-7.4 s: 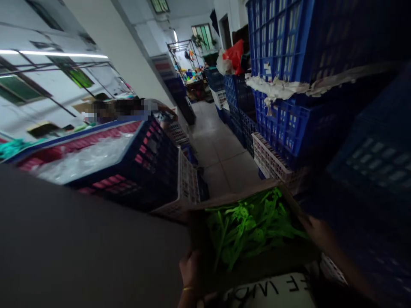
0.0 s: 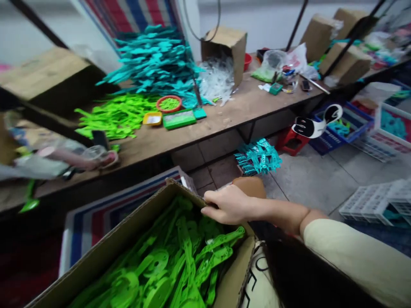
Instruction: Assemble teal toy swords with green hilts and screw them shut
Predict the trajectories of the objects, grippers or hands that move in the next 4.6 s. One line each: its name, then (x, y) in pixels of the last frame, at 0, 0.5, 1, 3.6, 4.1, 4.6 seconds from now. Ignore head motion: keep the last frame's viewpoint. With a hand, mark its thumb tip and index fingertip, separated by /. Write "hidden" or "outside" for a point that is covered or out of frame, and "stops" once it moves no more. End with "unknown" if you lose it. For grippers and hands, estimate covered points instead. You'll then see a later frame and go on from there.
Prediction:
cardboard box with green and red logo: (157, 261) (178, 168) (234, 119) (251, 68) stops
bunch of lime green plastic hilt parts: (173, 261) (185, 172) (233, 120) (235, 105) (233, 98) (231, 104)
right hand: (202, 213)/(209, 207) (248, 156)/(251, 161) unknown

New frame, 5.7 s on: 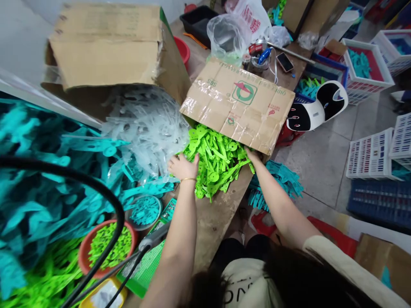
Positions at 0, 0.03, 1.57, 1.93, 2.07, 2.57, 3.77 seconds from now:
left hand: (198, 154)/(182, 154) (199, 153)/(182, 152) (215, 203)/(212, 197) (236, 182)/(237, 174) (238, 183)/(238, 173) (231, 192)/(234, 182) (229, 220)/(227, 217)

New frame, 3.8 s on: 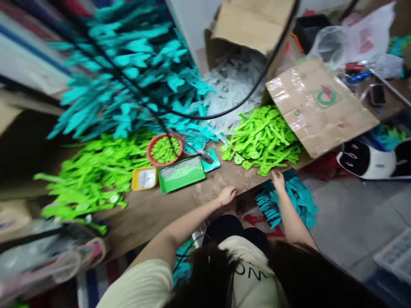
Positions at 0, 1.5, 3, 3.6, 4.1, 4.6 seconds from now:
green rectangular screw tray: (182, 175) (173, 191) (168, 203) (170, 199) (172, 198) (173, 197)
left hand: (237, 190)/(236, 188) (175, 202)/(172, 202) (174, 209)/(171, 209) (175, 210)/(173, 210) unknown
right hand: (272, 170)/(273, 170) (209, 188)/(215, 187) (168, 205)/(168, 194) (181, 201)/(186, 192) (189, 196)/(193, 188) (188, 198)/(191, 193)

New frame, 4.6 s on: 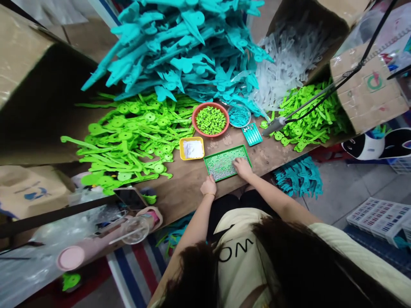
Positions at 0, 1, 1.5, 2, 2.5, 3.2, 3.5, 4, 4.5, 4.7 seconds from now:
right hand: (232, 168)/(232, 163) (215, 177)/(215, 173) (216, 174)/(214, 166) (234, 167)/(233, 160) (235, 166)/(235, 161) (235, 166)/(235, 160) (214, 177)/(214, 173) (222, 171)/(223, 165) (230, 167)/(230, 163) (229, 167)/(232, 159)

